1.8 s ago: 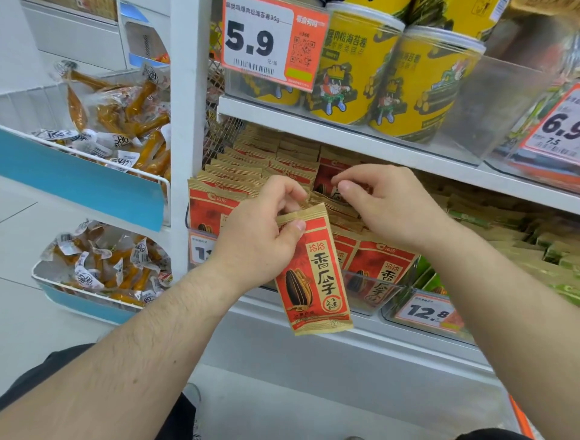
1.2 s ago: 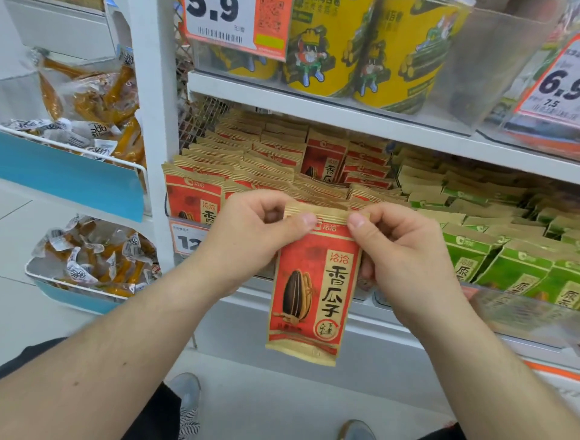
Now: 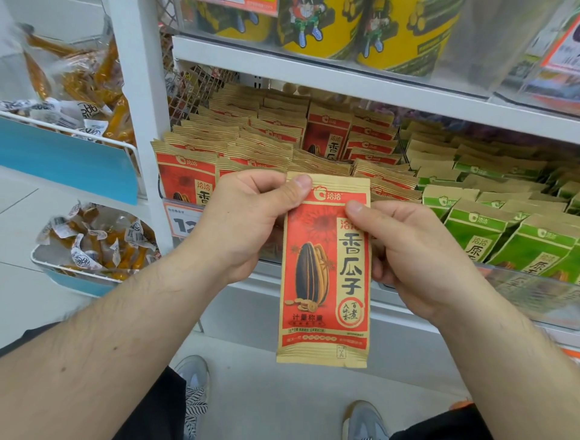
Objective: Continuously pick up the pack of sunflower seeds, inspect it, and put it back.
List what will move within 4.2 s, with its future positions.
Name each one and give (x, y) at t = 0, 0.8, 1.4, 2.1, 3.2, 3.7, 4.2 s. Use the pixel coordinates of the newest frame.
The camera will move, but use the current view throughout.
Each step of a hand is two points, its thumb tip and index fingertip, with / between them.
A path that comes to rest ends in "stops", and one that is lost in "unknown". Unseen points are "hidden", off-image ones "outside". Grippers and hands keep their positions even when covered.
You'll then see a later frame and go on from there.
red sunflower seed pack: (325, 269) (324, 195) (324, 194) (335, 246) (338, 222) (333, 214) (320, 183)
left hand: (312, 181)/(309, 202) (335, 230)/(328, 193) (306, 258)/(326, 196) (329, 293)/(345, 261) (328, 225)/(338, 208) (313, 216)/(334, 205) (339, 212)/(337, 198)
right hand: (342, 206)/(349, 241) (334, 241)/(321, 227) (353, 293)/(317, 220) (371, 187)/(367, 183) (353, 214)/(338, 229) (361, 295)/(326, 206) (305, 277)/(307, 171)

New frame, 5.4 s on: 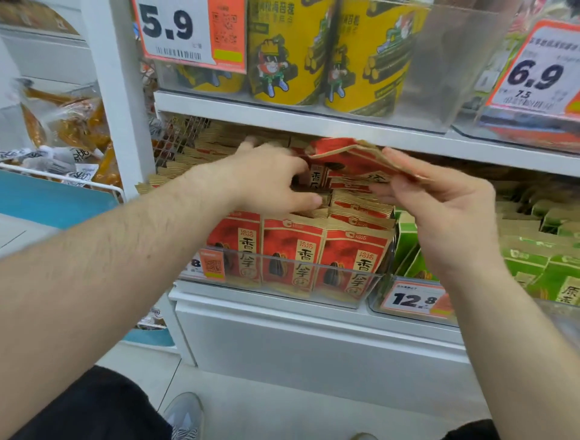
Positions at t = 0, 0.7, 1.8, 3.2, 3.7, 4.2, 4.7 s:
red sunflower seed pack: (361, 161) (330, 158) hidden (290, 187) stops
red sunflower seed pack: hidden hidden (221, 181) (291, 305) (319, 320) (316, 307) (312, 265)
left hand: (324, 194)/(304, 184) (328, 187)/(306, 199) (156, 190)/(167, 171) (290, 246)/(289, 238) (310, 250)/(319, 251) (301, 237)/(310, 244) (301, 241)/(311, 238)
right hand: (385, 176)/(385, 152) (346, 161)/(333, 157) (315, 190)/(311, 179) (316, 233)/(317, 260) (348, 236)/(342, 276) (331, 254)/(336, 283) (333, 275)/(322, 276)

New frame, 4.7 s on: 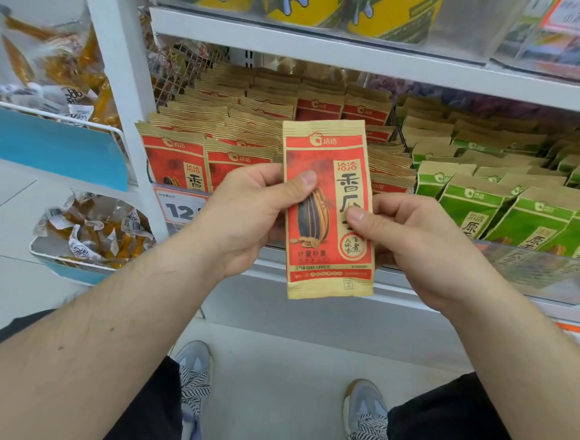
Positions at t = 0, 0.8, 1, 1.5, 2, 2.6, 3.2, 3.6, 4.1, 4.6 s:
red sunflower seed pack: (328, 210) (330, 187) (331, 170) (331, 255) (331, 260) (337, 214) (330, 193) (335, 193) (318, 207) (364, 199)
left hand: (318, 183)/(327, 183) (328, 220)/(329, 203) (346, 186)/(339, 196) (342, 262)/(347, 230) (317, 205)/(329, 207) (318, 219)/(334, 205) (307, 179)/(327, 184) (328, 200)/(331, 186) (321, 204)/(320, 183) (328, 149)/(319, 172)
right hand: (351, 218)/(337, 223) (332, 233)/(339, 192) (325, 241)/(329, 184) (339, 210)/(334, 204) (362, 186)/(346, 222) (353, 207)/(336, 219) (344, 222)/(321, 222) (318, 215)/(284, 240) (353, 205)/(333, 227) (410, 200)/(393, 193)

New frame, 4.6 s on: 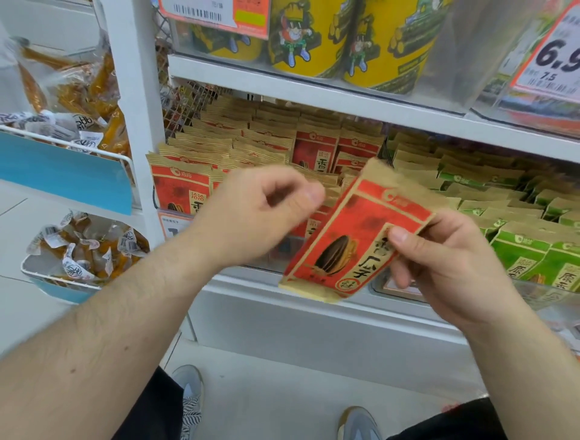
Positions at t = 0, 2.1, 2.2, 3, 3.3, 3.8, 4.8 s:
red sunflower seed pack: (360, 233) (302, 155) (303, 153) (304, 153) (305, 153) (294, 151) (332, 158)
red sunflower seed pack: hidden hidden hidden (215, 194) (245, 238) (273, 251) (338, 295)
right hand: (401, 238)/(386, 228) (310, 150)/(314, 152) (319, 149)/(320, 153) (324, 170)/(321, 166) (327, 179)/(321, 173) (296, 138)/(308, 158) (364, 210)/(360, 239)

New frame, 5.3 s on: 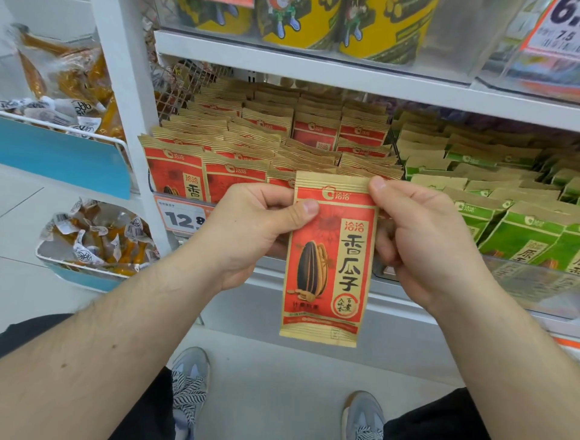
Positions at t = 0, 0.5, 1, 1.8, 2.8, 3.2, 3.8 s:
red sunflower seed pack: (328, 259) (328, 213) (324, 207) (341, 206) (332, 265) (325, 212) (324, 195)
left hand: (317, 209)/(324, 212) (309, 204)/(324, 200) (303, 210)/(322, 200) (315, 214)/(309, 199) (311, 217)/(329, 222) (302, 193)/(322, 197) (302, 209)/(325, 204)
right hand: (369, 179)/(356, 206) (348, 205)/(346, 236) (343, 221)/(344, 245) (333, 230)/(338, 195) (372, 187)/(359, 217) (340, 214)/(340, 240) (351, 210)/(337, 232)

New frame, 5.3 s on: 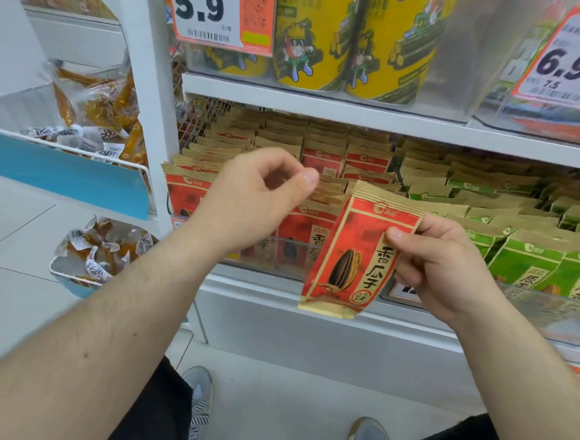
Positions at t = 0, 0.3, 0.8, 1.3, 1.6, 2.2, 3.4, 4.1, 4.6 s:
red sunflower seed pack: (360, 251) (367, 255) (371, 258) (423, 192) (377, 122) (316, 164) (315, 161) (312, 161) (297, 160)
red sunflower seed pack: hidden hidden hidden (235, 139) (179, 142) (229, 281) (237, 285) (237, 281) (266, 270)
left hand: (318, 174)/(312, 184) (331, 167)/(328, 168) (333, 160)/(314, 176) (158, 140)/(156, 125) (99, 117)/(75, 103) (239, 188)/(258, 208) (247, 199)/(260, 218) (242, 194)/(257, 212) (268, 198)/(282, 206)
right hand: (381, 236)/(381, 232) (393, 235)/(392, 235) (392, 237)/(400, 239) (488, 177)/(487, 193) (420, 117)/(398, 106) (325, 152)/(327, 156) (318, 172)/(333, 157) (327, 176)/(323, 180) (301, 183)/(303, 184)

